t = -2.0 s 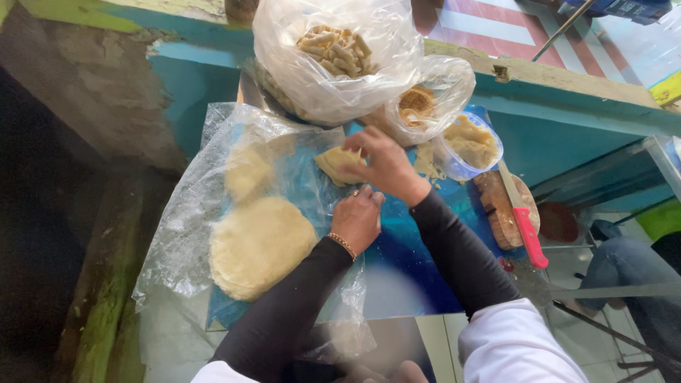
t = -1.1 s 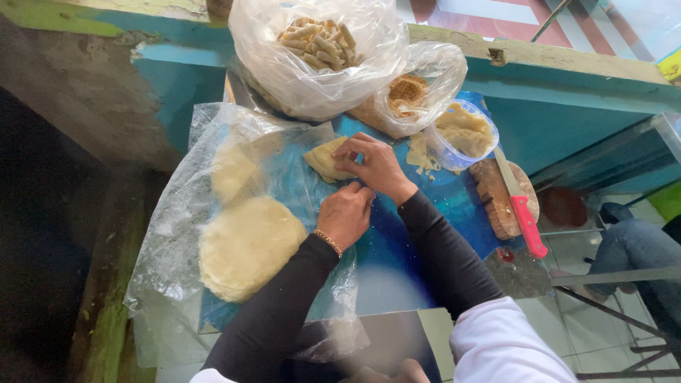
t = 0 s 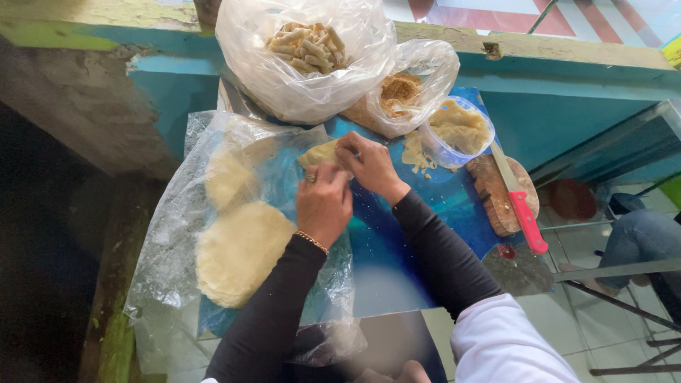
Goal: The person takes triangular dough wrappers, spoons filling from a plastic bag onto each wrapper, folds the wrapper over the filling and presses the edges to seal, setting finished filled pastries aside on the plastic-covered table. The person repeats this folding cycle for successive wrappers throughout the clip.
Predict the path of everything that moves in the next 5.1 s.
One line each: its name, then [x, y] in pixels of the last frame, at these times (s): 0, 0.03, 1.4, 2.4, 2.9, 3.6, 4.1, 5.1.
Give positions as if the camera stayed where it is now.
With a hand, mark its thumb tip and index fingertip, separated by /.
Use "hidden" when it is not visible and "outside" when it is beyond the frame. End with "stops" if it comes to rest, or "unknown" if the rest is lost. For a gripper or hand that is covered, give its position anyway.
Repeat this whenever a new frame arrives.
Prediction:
triangular dough wrapper: [321, 154] [322, 154] [398, 162] [389, 248] stops
left hand: [346, 191]/[348, 178] [344, 188]/[345, 174] [339, 181]/[335, 171] [372, 237]/[373, 220] [374, 237]/[375, 221] [374, 240]/[377, 215] stops
right hand: [339, 151]/[341, 147] [340, 150]/[342, 146] [402, 161]/[398, 158] [443, 167]/[458, 141] [440, 168]/[459, 145] [417, 245]/[391, 227] [420, 242]/[392, 229] [405, 109]/[414, 105]

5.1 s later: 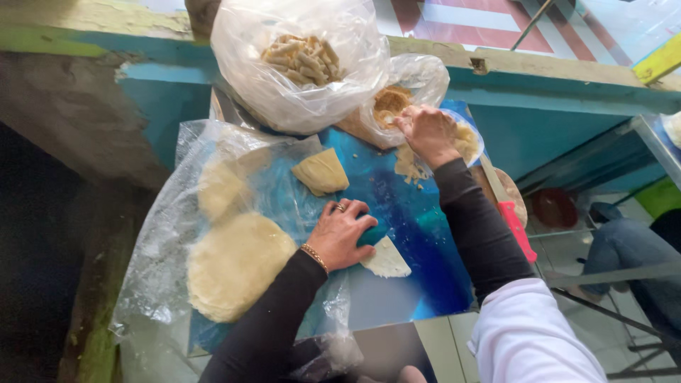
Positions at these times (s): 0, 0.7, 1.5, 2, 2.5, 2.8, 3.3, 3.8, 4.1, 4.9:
small white plastic spoon: [392, 119] [410, 109] [397, 248] [401, 248] [407, 234] [424, 133] [390, 117] stops
left hand: [370, 253]/[373, 226] [371, 241]/[371, 225] [376, 259]/[380, 255] [370, 261]/[377, 256] [362, 250]/[372, 244] [365, 255]/[369, 247] [359, 255]/[353, 249] [356, 249]/[352, 248] [364, 250]/[363, 243] [375, 268]/[376, 254]
right hand: [396, 120]/[405, 116] [430, 104]/[429, 108] [415, 246]/[411, 243] [420, 246]/[418, 239] [430, 232]/[427, 229] [446, 137]/[437, 139] [412, 161]/[411, 149] [399, 266]/[404, 261] [391, 266]/[395, 258] [385, 273]/[387, 255]

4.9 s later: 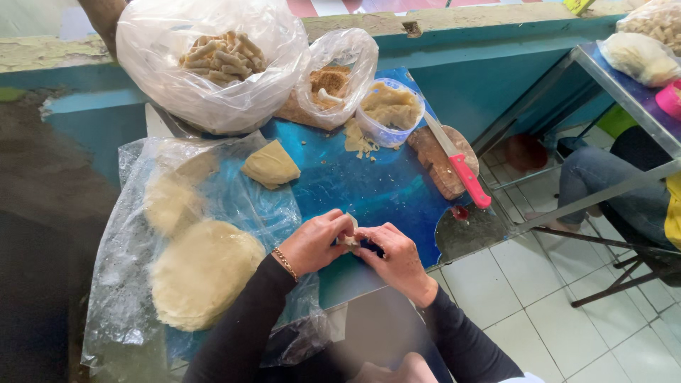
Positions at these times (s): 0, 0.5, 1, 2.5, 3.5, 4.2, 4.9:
triangular dough wrapper: [350, 233] [350, 232] [349, 227] [348, 223] [346, 223] [342, 219] [325, 105]
left hand: [349, 247]/[347, 233] [345, 246]/[343, 233] [345, 232]/[345, 229] [339, 230]/[336, 226] [340, 228]/[337, 225] [343, 227]/[339, 214] [325, 197]/[329, 191]
right hand: [359, 250]/[357, 232] [354, 241]/[351, 233] [353, 233]/[355, 226] [351, 229]/[354, 226] [352, 229]/[353, 225] [354, 223]/[350, 213] [333, 117]/[329, 111]

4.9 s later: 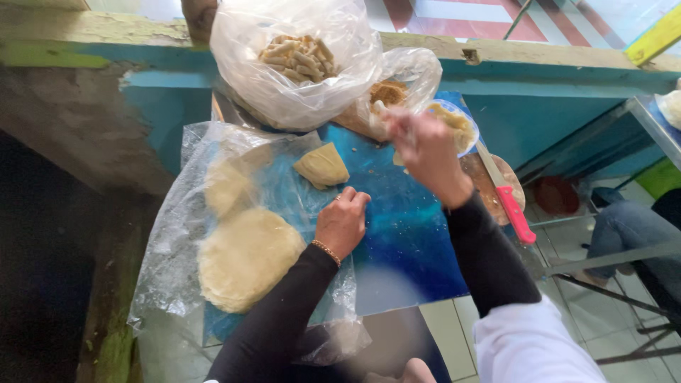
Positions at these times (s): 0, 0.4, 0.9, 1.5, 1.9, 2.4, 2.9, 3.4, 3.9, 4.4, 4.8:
triangular dough wrapper: hidden hidden [320, 164] [340, 147] [330, 168] [318, 165] [317, 163] [325, 169] stops
left hand: [361, 206]/[366, 200] [359, 205]/[364, 199] [359, 197]/[358, 194] [333, 190]/[332, 171] [322, 176]/[321, 164] [305, 171]/[306, 157] [306, 170]/[311, 163] [316, 178]/[322, 169] [324, 191]/[326, 177] [320, 180]/[318, 166] [317, 182]/[317, 167]
right hand: [389, 130]/[387, 123] [336, 89]/[334, 80] [334, 161]/[332, 156] [350, 148]/[347, 146] [330, 163]/[331, 161] [323, 180]/[328, 166] [320, 177]/[326, 164] [328, 167]/[325, 160] [325, 159]/[325, 155] [325, 163]/[329, 159] [324, 165]/[322, 158]

